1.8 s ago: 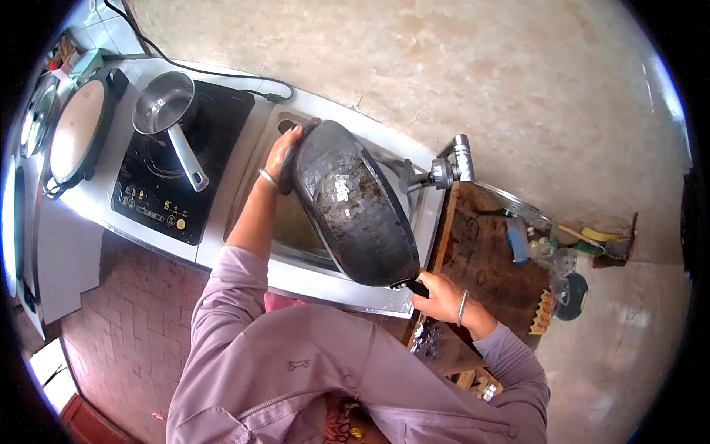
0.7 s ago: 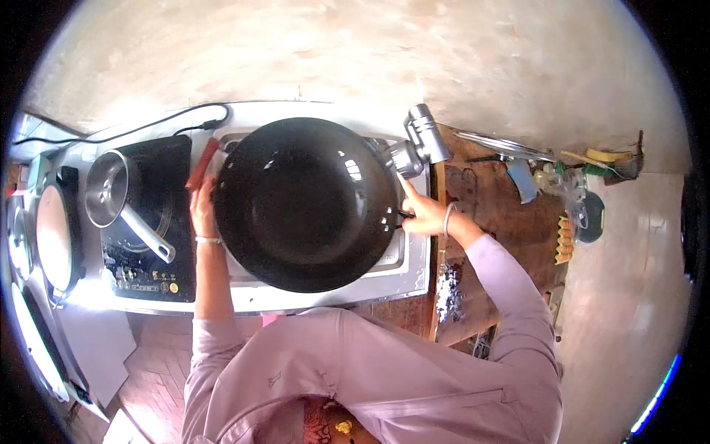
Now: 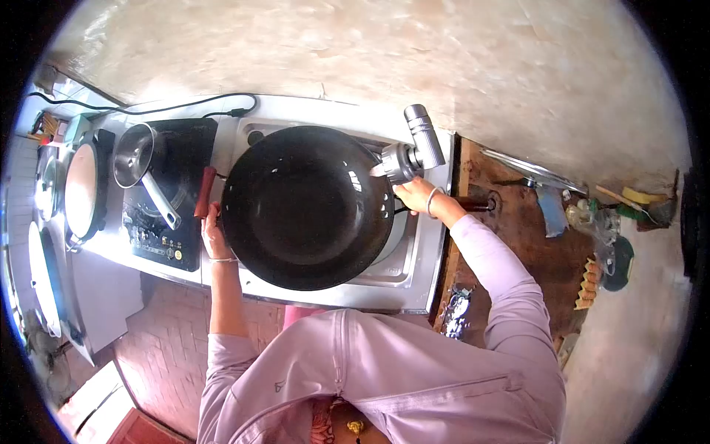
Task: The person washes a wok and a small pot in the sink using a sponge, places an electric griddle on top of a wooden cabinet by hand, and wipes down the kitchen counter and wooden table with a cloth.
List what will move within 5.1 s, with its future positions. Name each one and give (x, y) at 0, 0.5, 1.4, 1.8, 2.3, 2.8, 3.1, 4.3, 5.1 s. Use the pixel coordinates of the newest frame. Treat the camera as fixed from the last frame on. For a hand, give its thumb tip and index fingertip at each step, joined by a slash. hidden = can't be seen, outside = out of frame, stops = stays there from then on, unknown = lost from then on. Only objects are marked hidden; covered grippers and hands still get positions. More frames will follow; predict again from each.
large black wok with wooden handles: (307, 208) (310, 235) (302, 219) (308, 247) (290, 191) (302, 224) (294, 228) (303, 236) (362, 176)
left hand: (210, 204)/(219, 200) (204, 199)/(225, 192) (171, 178)/(193, 168) (177, 219)/(193, 208) (180, 197)/(183, 206) (192, 173)/(200, 180) (178, 218)/(184, 220) (293, 21)/(301, 42) outside
right hand: (395, 189)/(399, 182) (398, 241)/(412, 237) (397, 237)/(402, 226) (392, 249)/(405, 243) (378, 198)/(391, 187) (388, 222)/(396, 196) (376, 191)/(379, 189) (334, 277)/(322, 278) (330, 293)/(327, 302)

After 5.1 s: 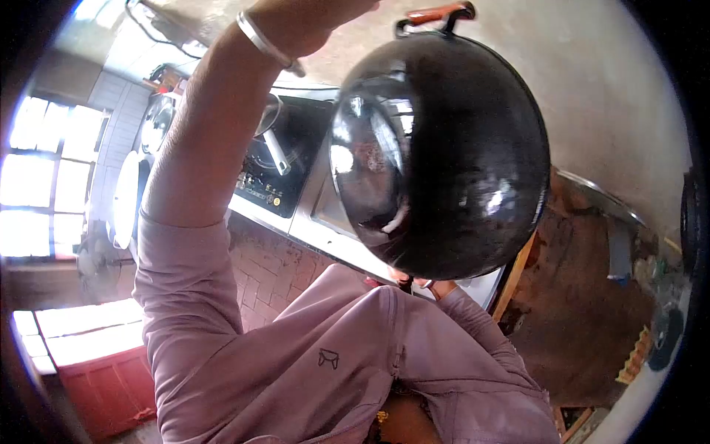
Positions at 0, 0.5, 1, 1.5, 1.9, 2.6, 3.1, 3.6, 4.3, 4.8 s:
large black wok with wooden handles: (439, 155) (462, 155) (452, 181) (443, 217) (474, 242) (540, 306) (544, 296) (315, 159) (256, 145) (260, 127)
small steel saucepan: (267, 114) (267, 114) (271, 117) (324, 123) (344, 129) (392, 199) (406, 183) (391, 175) (372, 165) (372, 165)
left hand: (390, 1)/outside (269, 153)/(263, 155) (272, 165)/(273, 161) (264, 169)/(268, 152) (289, 183)/(294, 171) (377, 230)/(374, 234) (402, 243)/(403, 225) (172, 172)/(216, 140) (215, 162)/(224, 156) (217, 149)/(228, 145)
right hand: (395, 244)/(390, 253) (395, 250)/(406, 270) (366, 247)/(370, 272) (340, 259)/(346, 282) (365, 273)/(365, 295) (441, 321)/(431, 334) (446, 312)/(435, 299) (372, 234)/(399, 204) (291, 122)/(294, 96) (297, 100)/(297, 78)

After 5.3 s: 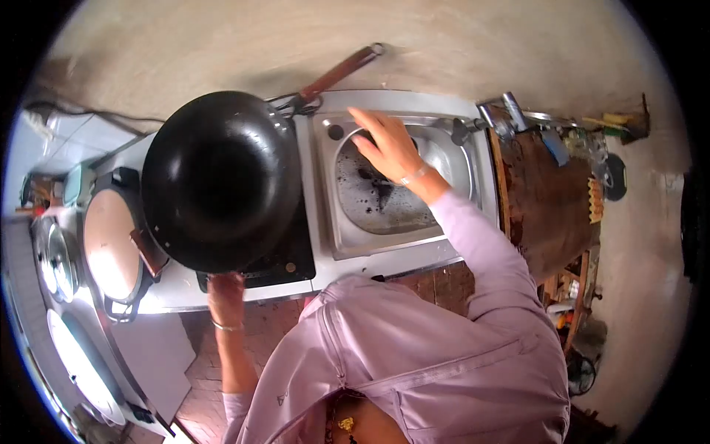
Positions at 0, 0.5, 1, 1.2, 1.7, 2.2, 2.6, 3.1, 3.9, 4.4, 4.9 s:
small steel saucepan: (385, 166) (389, 162) (405, 159) (409, 162) (407, 171) (411, 178) (417, 180) (422, 175) (425, 171) (415, 174) (413, 176)
dark gray dishcloth with yellow sponge: (379, 189) (379, 189) (377, 191) (360, 189) (412, 160) (413, 167) (428, 169) (434, 163) (355, 182) (411, 164) (410, 164)
left hand: (217, 273)/(229, 264) (386, 194)/(377, 180) (389, 207)/(383, 191) (361, 187)/(350, 180) (406, 165)/(396, 154) (407, 187)/(409, 186) (433, 186)/(435, 181) (440, 172)/(440, 168) (374, 199)/(373, 191) (418, 170)/(400, 167) (406, 192)/(406, 185)
right hand: (362, 141)/(357, 113) (407, 171)/(409, 169) (424, 174)/(428, 155) (426, 175)/(439, 147) (421, 185)/(433, 169) (431, 190)/(436, 164) (437, 191)/(436, 168) (442, 191)/(436, 175) (434, 189)/(452, 164) (429, 189)/(437, 172) (432, 193)/(434, 167)

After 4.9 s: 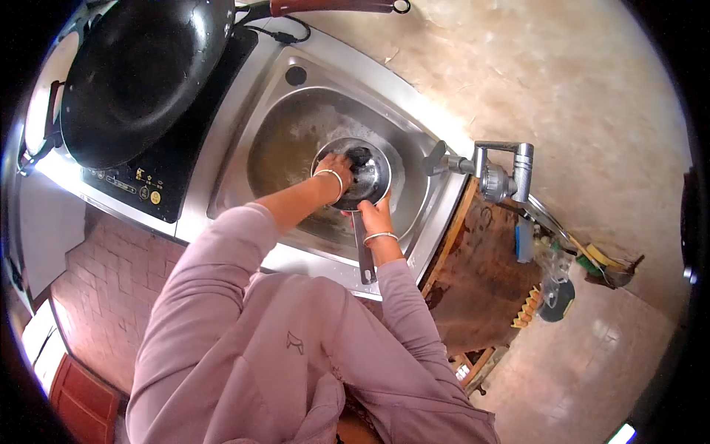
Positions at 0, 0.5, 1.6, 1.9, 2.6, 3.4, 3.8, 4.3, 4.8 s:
small steel saucepan: (352, 174) (342, 175) (376, 162) (372, 171) (345, 173) (351, 175) (386, 171) (369, 166) (374, 167)
dark gray dishcloth with yellow sponge: (357, 160) (376, 150) (316, 162) (317, 174) (370, 167) (366, 194) (322, 158) (314, 163) (382, 164)
left hand: (335, 189)/(341, 181) (382, 191)/(392, 189) (311, 168)/(314, 161) (304, 179)/(310, 168) (369, 169)/(374, 164) (372, 173)/(375, 172) (316, 147)/(321, 142) (303, 178)/(310, 162) (386, 209)/(399, 186)
right hand: (361, 206)/(383, 180) (359, 209)/(359, 186) (380, 199)/(415, 168) (367, 200)/(409, 180) (350, 203)/(355, 189) (354, 210)/(397, 179) (386, 205)/(425, 177) (377, 194)/(368, 193) (373, 191)/(359, 186)

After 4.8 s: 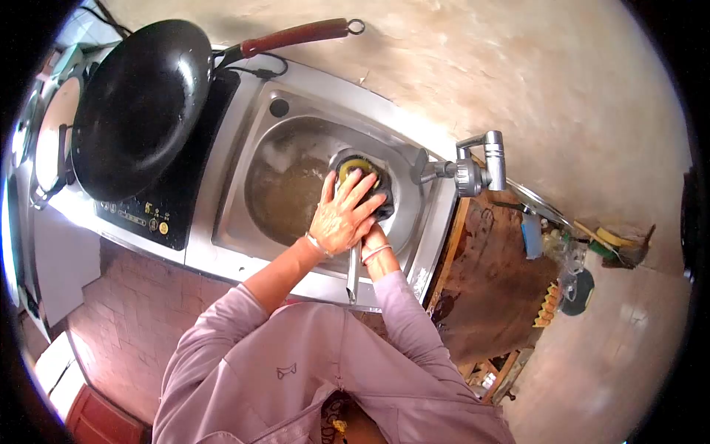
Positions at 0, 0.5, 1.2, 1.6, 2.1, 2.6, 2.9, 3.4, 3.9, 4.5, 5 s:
small steel saucepan: (361, 183) (366, 185) (358, 187) (358, 177) (362, 182) (350, 173) (347, 180) (362, 191) (352, 182) (356, 185) (362, 181)
dark gray dishcloth with yellow sponge: (359, 178) (322, 183) (309, 180) (368, 181) (300, 192) (310, 197) (313, 197) (287, 188) stops
left hand: (370, 219)/(380, 196) (316, 155)/(325, 162) (305, 188)/(303, 177) (366, 211)/(374, 186) (322, 142)/(348, 147) (298, 170)/(318, 166) (308, 192)/(306, 181) (315, 215)/(314, 195) (332, 212)/(345, 220) (329, 214)/(334, 205) (348, 216)/(356, 213)
right hand: (362, 206)/(348, 203) (363, 217)/(357, 230) (368, 207)/(354, 214) (366, 207)/(357, 209) (364, 214)/(352, 241) (369, 209)/(351, 204) (344, 213)/(342, 209) (348, 236)/(352, 213) (321, 261)/(323, 234) (334, 271)/(331, 249) (373, 230)/(389, 213)

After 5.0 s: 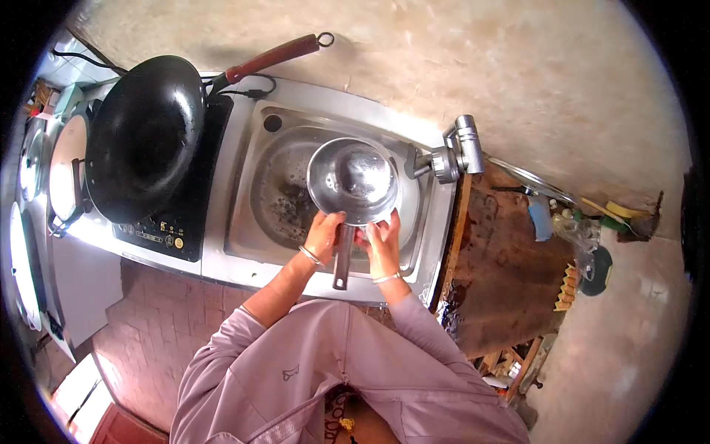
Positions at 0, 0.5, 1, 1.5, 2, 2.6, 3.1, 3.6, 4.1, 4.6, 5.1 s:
small steel saucepan: (353, 181) (374, 195) (365, 201) (347, 203) (338, 203) (335, 209) (333, 210) (333, 210) (327, 214) (336, 193) (357, 203)
dark gray dishcloth with yellow sponge: (288, 200) (299, 196) (306, 208) (352, 188) (342, 188) (351, 193) (345, 192) (315, 189) (329, 211) (298, 193) (310, 199)
left hand: (343, 215)/(351, 212) (321, 220)/(317, 197) (303, 205)/(301, 193) (354, 198)/(347, 183) (339, 201)/(346, 195) (351, 202)/(360, 197) (343, 196)/(353, 185) (325, 224)/(336, 217) (363, 233)/(365, 230) (314, 215)/(318, 211) (303, 209)/(312, 201)
right hand: (367, 226)/(382, 209) (380, 223)/(381, 206) (375, 220)/(388, 199) (358, 225)/(385, 200) (355, 230)/(378, 192) (352, 238)/(371, 199) (350, 242)/(363, 206) (353, 240)/(373, 189) (352, 244)/(368, 189) (363, 222)/(369, 178) (371, 219)/(394, 199)

